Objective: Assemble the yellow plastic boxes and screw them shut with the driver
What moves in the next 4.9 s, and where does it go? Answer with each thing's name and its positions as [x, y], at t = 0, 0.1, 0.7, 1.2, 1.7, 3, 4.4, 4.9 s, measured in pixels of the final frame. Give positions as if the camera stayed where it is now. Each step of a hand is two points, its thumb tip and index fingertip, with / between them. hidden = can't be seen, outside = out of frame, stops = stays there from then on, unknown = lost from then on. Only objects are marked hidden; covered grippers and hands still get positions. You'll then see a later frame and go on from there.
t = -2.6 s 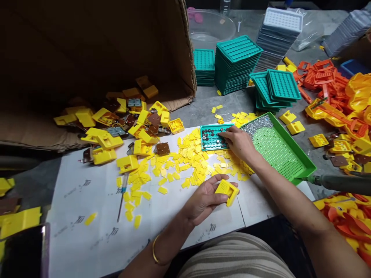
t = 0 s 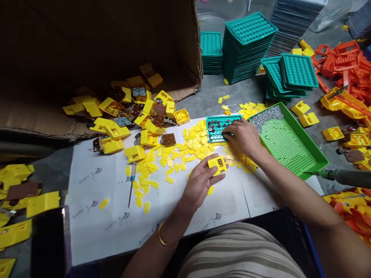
yellow plastic box: [217, 166] [218, 165] [213, 164] [212, 164] [212, 163] [221, 170] [225, 168] [223, 174]
left hand: [219, 166]/[218, 157] [219, 167]/[218, 157] [215, 165]/[214, 154] [214, 165]/[215, 153] [216, 164]/[214, 156] [225, 173]/[221, 163] [220, 168]/[223, 158] [226, 169]/[224, 163]
right hand: [225, 133]/[224, 134] [226, 132]/[226, 135] [223, 160]/[221, 159] [221, 161]/[217, 161] [218, 165]/[217, 164] [229, 175]/[225, 167] [231, 166]/[228, 163] [236, 178]/[227, 169]

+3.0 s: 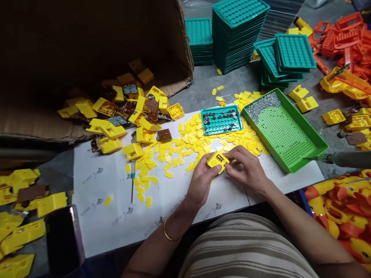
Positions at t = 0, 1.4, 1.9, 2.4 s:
yellow plastic box: [218, 161] [222, 159] [220, 165] [259, 183]
electric screwdriver: [351, 160] [351, 160] [351, 160] outside
small yellow battery cover: hidden [220, 154] [218, 160] [263, 182]
left hand: [222, 164]/[217, 155] [217, 160]/[219, 150] [222, 161]/[221, 155] [262, 179]/[259, 174]
right hand: [226, 166]/[221, 158] [227, 157]/[224, 154] [232, 168]/[223, 160] [364, 147]/[360, 125]

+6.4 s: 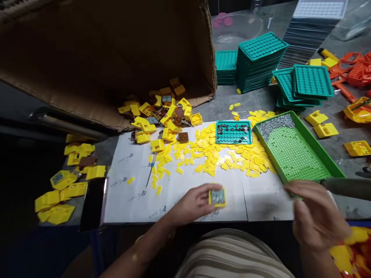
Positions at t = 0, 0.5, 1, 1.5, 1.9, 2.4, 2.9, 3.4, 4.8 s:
yellow plastic box: [217, 198] [151, 235] hidden hidden hidden hidden hidden hidden hidden
yellow plastic box: [169, 135] [169, 135] [170, 126] [170, 156] [187, 170] [221, 190] [224, 194] [230, 192] [231, 195]
brown circuit board with wired speaker: hidden hidden hidden [172, 162] [213, 174] [237, 177] [237, 177] [233, 174] [234, 177]
left hand: [216, 210]/[220, 193] [159, 248]/[161, 237] [155, 217]/[157, 222] [176, 156]/[181, 147] [189, 161]/[197, 156] [220, 178]/[230, 187] [231, 198]/[231, 184] [240, 205]/[232, 179] [243, 202]/[233, 187]

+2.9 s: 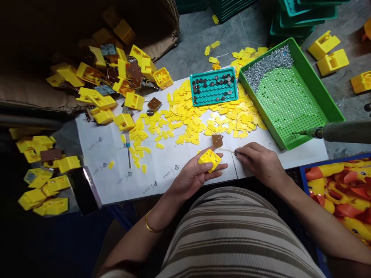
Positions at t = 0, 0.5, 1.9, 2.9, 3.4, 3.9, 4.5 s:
yellow plastic box: [210, 161] [216, 158] [216, 161] [216, 156] [218, 158] [217, 161] [219, 164]
brown circuit board with wired speaker: [217, 141] [211, 139] [212, 142] [224, 156] [218, 168] stops
left hand: [214, 164]/[216, 150] [225, 169]/[216, 145] [227, 166]/[218, 153] [220, 159]/[220, 148] [217, 164]/[221, 149] [219, 171]/[220, 155] [221, 171]/[224, 156]
right hand: [239, 155]/[236, 152] [222, 164]/[219, 159] [243, 151]/[234, 147] [227, 159]/[224, 144] [233, 173]/[217, 169] [230, 173]/[220, 170] [227, 166]/[223, 169]

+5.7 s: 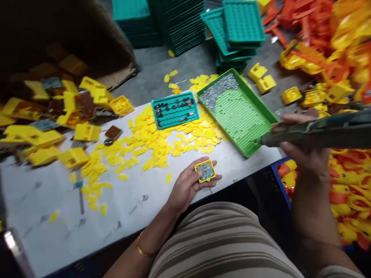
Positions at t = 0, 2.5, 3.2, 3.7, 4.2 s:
yellow plastic box: [205, 171] [229, 164] [211, 166] [203, 175] [195, 177]
electric screwdriver: hidden hidden [308, 123] [304, 133] [304, 133]
brown circuit board with wired speaker: [205, 171] [229, 164] hidden hidden hidden
left hand: [207, 169]/[209, 159] [234, 161]/[233, 156] [207, 163]/[212, 154] [203, 181]/[206, 158] [196, 184]/[203, 163]

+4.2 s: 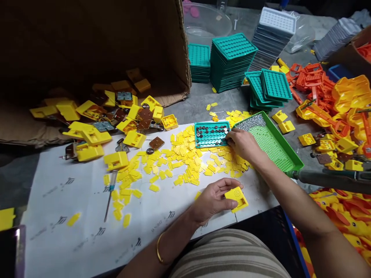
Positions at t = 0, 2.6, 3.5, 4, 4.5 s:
yellow plastic box: [237, 199] hidden [233, 176] [229, 179] [214, 179]
right hand: [230, 140]/[226, 141] [264, 180]/[266, 181] [248, 180]/[245, 176] [238, 180]/[239, 183] [223, 143]/[220, 142]

